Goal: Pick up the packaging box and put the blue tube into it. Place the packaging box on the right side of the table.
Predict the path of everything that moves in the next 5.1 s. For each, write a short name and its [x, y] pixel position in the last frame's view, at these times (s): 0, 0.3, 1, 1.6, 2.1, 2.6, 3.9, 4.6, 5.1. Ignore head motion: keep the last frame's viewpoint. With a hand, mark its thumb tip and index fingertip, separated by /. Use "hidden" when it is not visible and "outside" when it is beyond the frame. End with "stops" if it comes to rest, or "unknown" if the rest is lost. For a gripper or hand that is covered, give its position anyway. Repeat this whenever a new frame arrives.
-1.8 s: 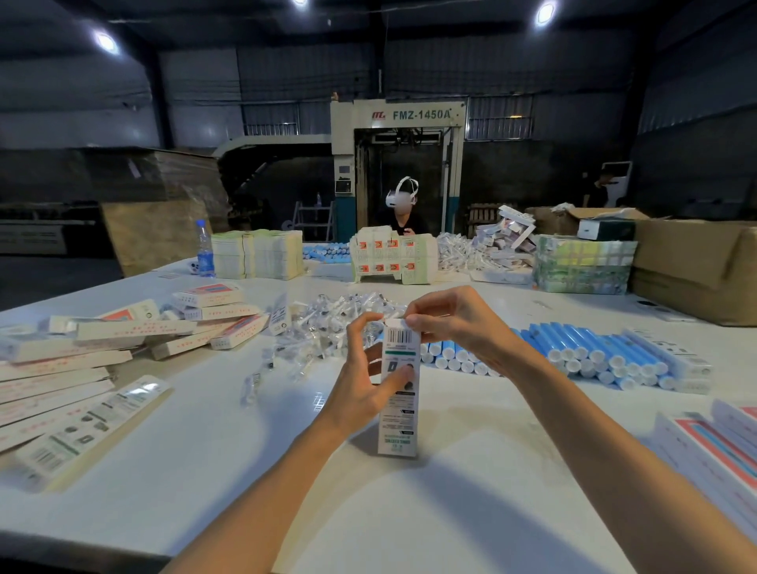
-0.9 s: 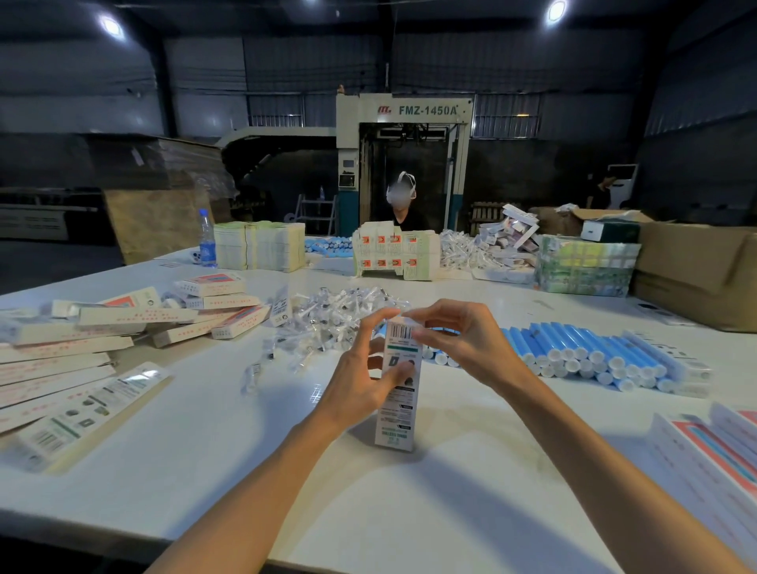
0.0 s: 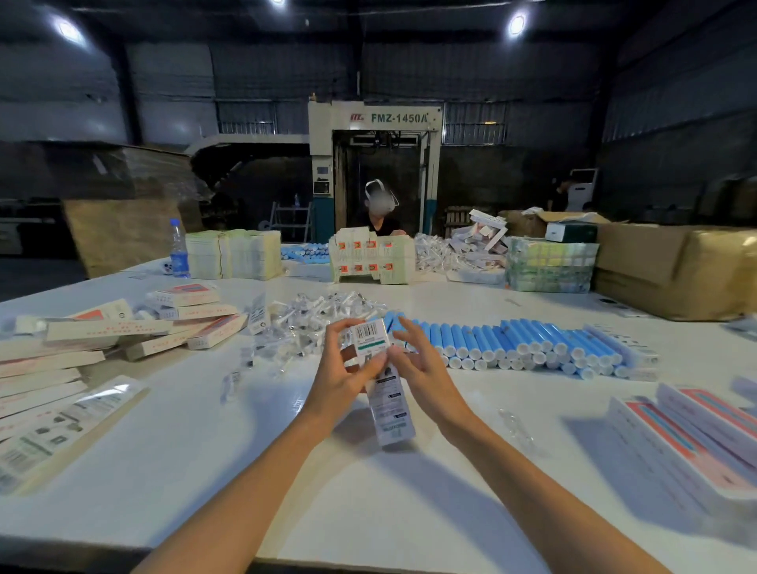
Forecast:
white printed packaging box: [383, 382] [387, 375] outside outside outside hidden hidden hidden hidden
left hand: [383, 354]/[362, 323] [382, 354]/[361, 327] [407, 413]/[421, 412] [404, 414]/[419, 418] [404, 402]/[415, 407] [336, 365]/[340, 373] [234, 323]/[206, 330] [350, 337]/[360, 334] [360, 327]/[369, 332]
right hand: [392, 344]/[397, 317] [397, 353]/[374, 362] [730, 339]/outside outside [594, 328]/[587, 335] [371, 361]/[364, 364] [367, 369]/[355, 366] [398, 313]/[402, 311] [393, 327]/[407, 307]

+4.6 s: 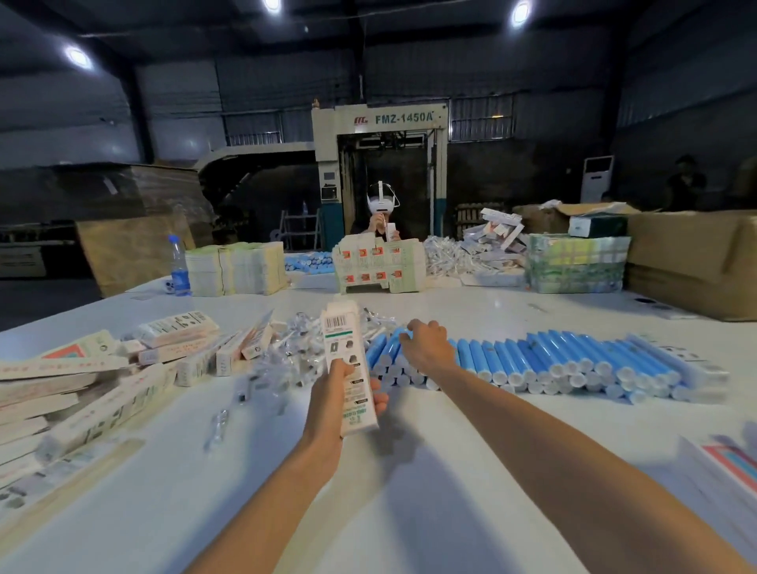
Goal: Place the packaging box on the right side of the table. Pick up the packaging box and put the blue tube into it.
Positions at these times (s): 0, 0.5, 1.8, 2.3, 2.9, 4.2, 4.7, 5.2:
white printed packaging box: [349, 367] [364, 373] [393, 409] [330, 400] [338, 396] [391, 413] stops
small clear-wrapped applicator: hidden hidden hidden [359, 345] hidden [393, 319] hidden hidden
left hand: [349, 368]/[362, 364] [359, 358]/[372, 361] [393, 398]/[384, 381] [327, 379]/[316, 379] [339, 376]/[329, 366] [407, 392]/[402, 370] [406, 397]/[400, 371] [409, 392]/[377, 332]
right hand: [407, 332]/[412, 329] [402, 348]/[417, 323] [391, 328]/[396, 314] [355, 349]/[361, 346] [337, 350]/[344, 355] [375, 318]/[389, 304] [382, 333]/[387, 337] [405, 368]/[401, 343]

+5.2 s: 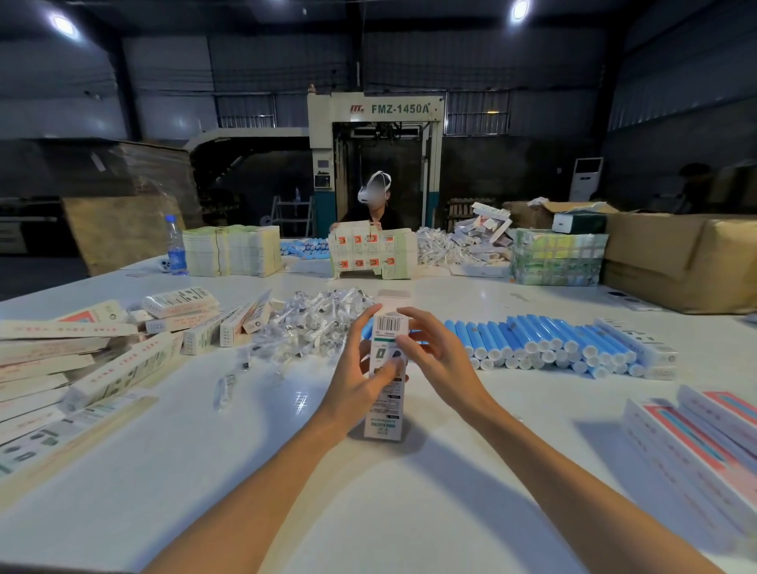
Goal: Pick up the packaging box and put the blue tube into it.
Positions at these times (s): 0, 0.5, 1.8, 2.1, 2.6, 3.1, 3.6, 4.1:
white printed packaging box: [387, 376] [387, 377] [385, 379] [385, 379] [387, 375] [434, 376] [736, 380] outside
left hand: [401, 356]/[375, 304] [407, 361]/[383, 313] [409, 361]/[376, 305] [406, 360]/[376, 312] [397, 353]/[370, 313] [396, 359]/[391, 330] [405, 413]/[417, 412] [404, 414]/[418, 412]
right hand: [400, 334]/[397, 313] [407, 298]/[410, 288] [391, 312]/[387, 317] [400, 334]/[393, 316] [394, 340]/[401, 310] [429, 361]/[427, 356] [714, 389]/[744, 374] outside

